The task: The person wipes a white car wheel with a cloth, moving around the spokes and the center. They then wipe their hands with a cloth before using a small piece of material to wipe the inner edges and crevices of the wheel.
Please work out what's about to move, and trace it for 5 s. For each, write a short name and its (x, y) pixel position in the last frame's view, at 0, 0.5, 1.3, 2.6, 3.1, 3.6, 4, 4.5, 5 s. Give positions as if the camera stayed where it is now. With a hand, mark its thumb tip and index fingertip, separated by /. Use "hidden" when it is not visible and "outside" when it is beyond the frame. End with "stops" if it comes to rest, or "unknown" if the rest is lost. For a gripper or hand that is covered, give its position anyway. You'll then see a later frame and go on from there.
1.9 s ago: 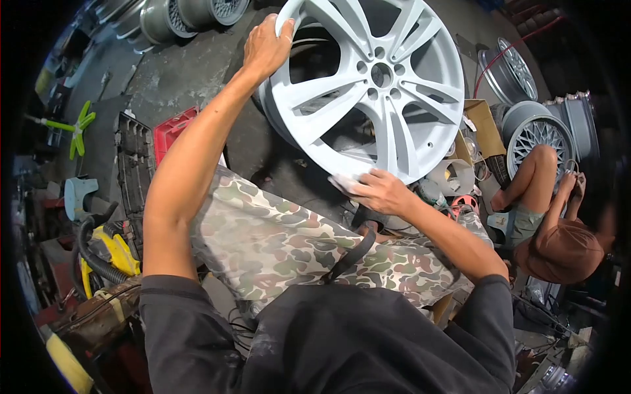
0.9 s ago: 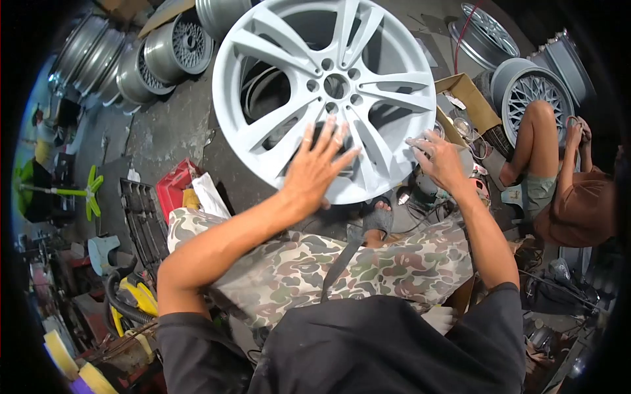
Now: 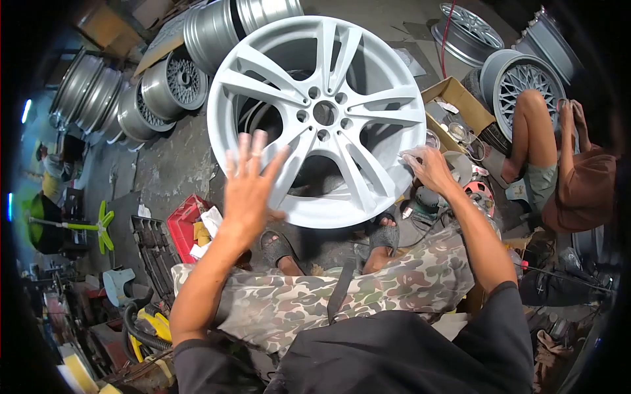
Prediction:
small gray wiping cloth: (407, 158) (387, 161) (351, 161) (303, 185) (314, 159) (310, 178) (312, 172) (317, 145) (299, 214)
left hand: (278, 216)/(284, 146) (238, 173)/(245, 193) (214, 92)/(222, 113) (212, 99)/(211, 103) stops
right hand: (407, 158)/(405, 154) (382, 157)/(383, 162) (352, 163)/(351, 158) (299, 190)/(308, 183) (313, 167)/(312, 159) (313, 184)/(306, 180) (316, 174)/(313, 171) (321, 158)/(315, 154) (300, 220)/(300, 211)

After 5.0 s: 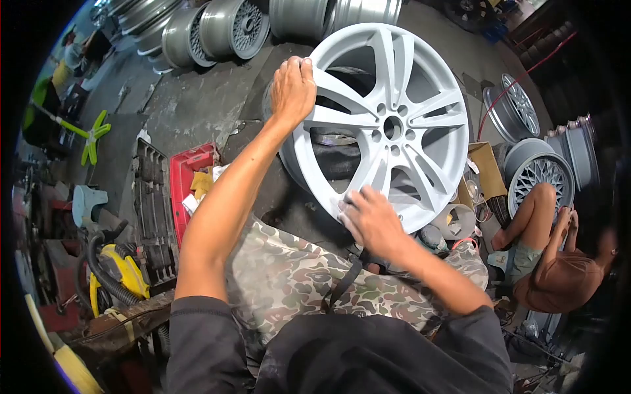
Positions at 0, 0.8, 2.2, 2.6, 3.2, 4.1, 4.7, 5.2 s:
small gray wiping cloth: (346, 210) (397, 177) (373, 158) (372, 146) (366, 137) (315, 129) (370, 132) (343, 130)
right hand: (346, 216)/(348, 207) (394, 187)/(393, 185) (364, 157)/(379, 150) (365, 147)/(383, 154) (359, 139)/(376, 139) (319, 132)/(326, 120) (365, 134)/(378, 129) (340, 132)/(359, 126)

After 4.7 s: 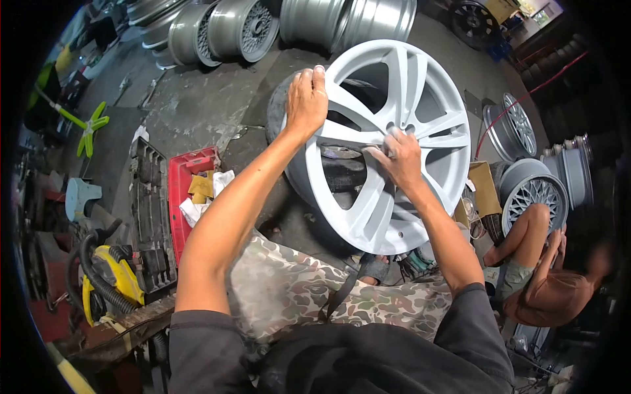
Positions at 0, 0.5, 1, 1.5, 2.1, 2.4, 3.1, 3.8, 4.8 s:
small gray wiping cloth: (378, 151) (353, 148) (324, 147) (370, 152) (372, 159) (371, 155) (324, 143) (353, 146) (362, 151)
right hand: (373, 152)/(386, 148) (350, 149)/(369, 144) (325, 150)/(339, 143) (363, 151)/(378, 149) (366, 163)/(381, 165) (364, 155)/(381, 160) (330, 142)/(340, 137) (356, 147)/(359, 144) (359, 149)/(370, 147)

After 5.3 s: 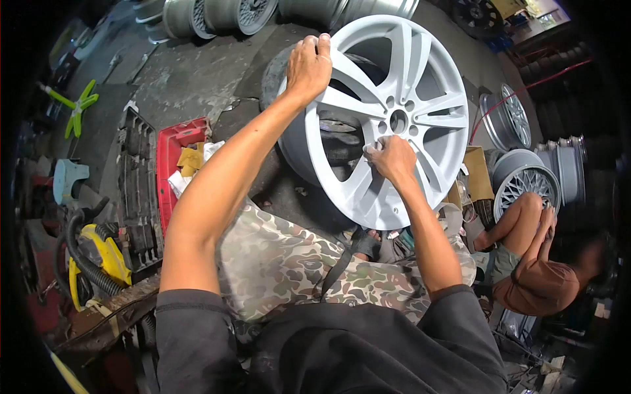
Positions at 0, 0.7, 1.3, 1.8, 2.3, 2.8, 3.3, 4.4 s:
small gray wiping cloth: (372, 149) (375, 148) (371, 125) (369, 145) (373, 124) (371, 123) (372, 149) (443, 181)
left hand: (326, 36)/(319, 48) (328, 37)/(320, 48) (326, 36)/(318, 45) (327, 36)/(320, 44) (326, 36)/(319, 46) (328, 34)/(321, 45) (341, 42)/(331, 36) (394, 188)/(376, 152)
right hand: (367, 149)/(380, 152) (370, 144)/(381, 149) (362, 127)/(379, 128) (367, 146)/(383, 150) (369, 128)/(387, 127) (381, 124)/(384, 121) (368, 149)/(381, 147) (433, 181)/(442, 181)

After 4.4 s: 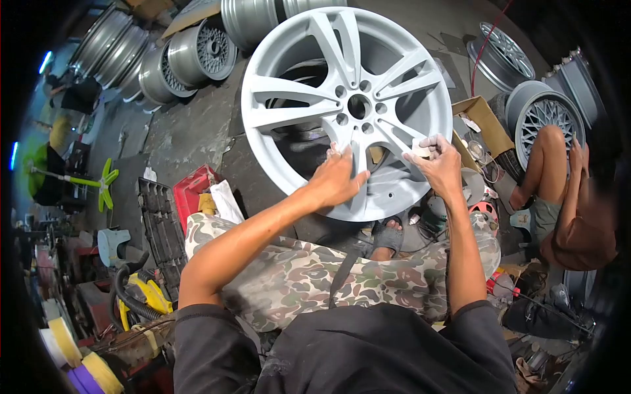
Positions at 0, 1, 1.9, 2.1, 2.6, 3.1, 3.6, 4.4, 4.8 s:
small gray wiping cloth: (421, 149) (352, 139) (344, 130) (342, 127) (340, 122) (342, 132) (343, 123) (344, 122) (348, 126)
left hand: (367, 176)/(343, 146) (321, 216)/(295, 191) (275, 127)/(268, 123) (278, 125)/(271, 114) (280, 136)/(273, 112) stops
right hand: (408, 153)/(421, 150) (349, 149)/(348, 139) (346, 135)/(340, 127) (343, 134)/(338, 125) (341, 126)/(342, 122) (340, 136)/(341, 132) (346, 125)/(342, 124) stops

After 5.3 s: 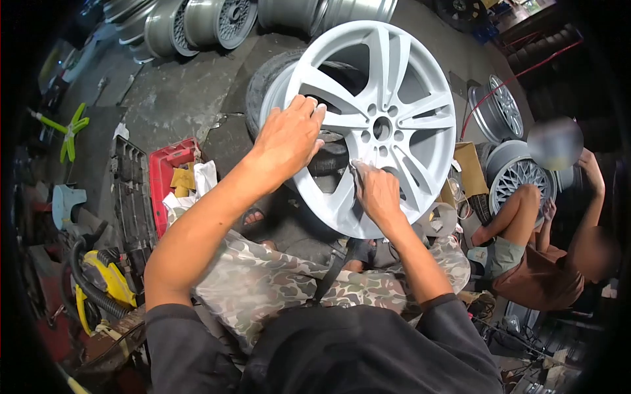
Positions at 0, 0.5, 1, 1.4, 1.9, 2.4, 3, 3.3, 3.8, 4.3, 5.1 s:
small gray wiping cloth: (356, 167) (374, 148) (366, 160) (348, 135) (353, 140) (349, 173) (359, 127) (314, 127) (383, 132) (362, 135) (363, 138)
left hand: (317, 143)/(321, 108) (318, 143)/(329, 106) (317, 142)/(329, 105) (317, 143)/(327, 105) (308, 135)/(319, 108) (304, 115)/(304, 107) (291, 90)/(276, 80) (292, 89)/(279, 81) (291, 82)/(276, 77) (284, 75)/(269, 71) (261, 83)/(246, 81)
right hand: (360, 175)/(358, 164) (374, 151)/(375, 149) (358, 167)/(362, 163) (355, 147)/(349, 137) (368, 147)/(349, 137) (347, 173)/(350, 175) (364, 124)/(344, 125) (339, 122)/(303, 130) (376, 132)/(376, 126) (355, 134)/(355, 124) (353, 138)/(356, 132)

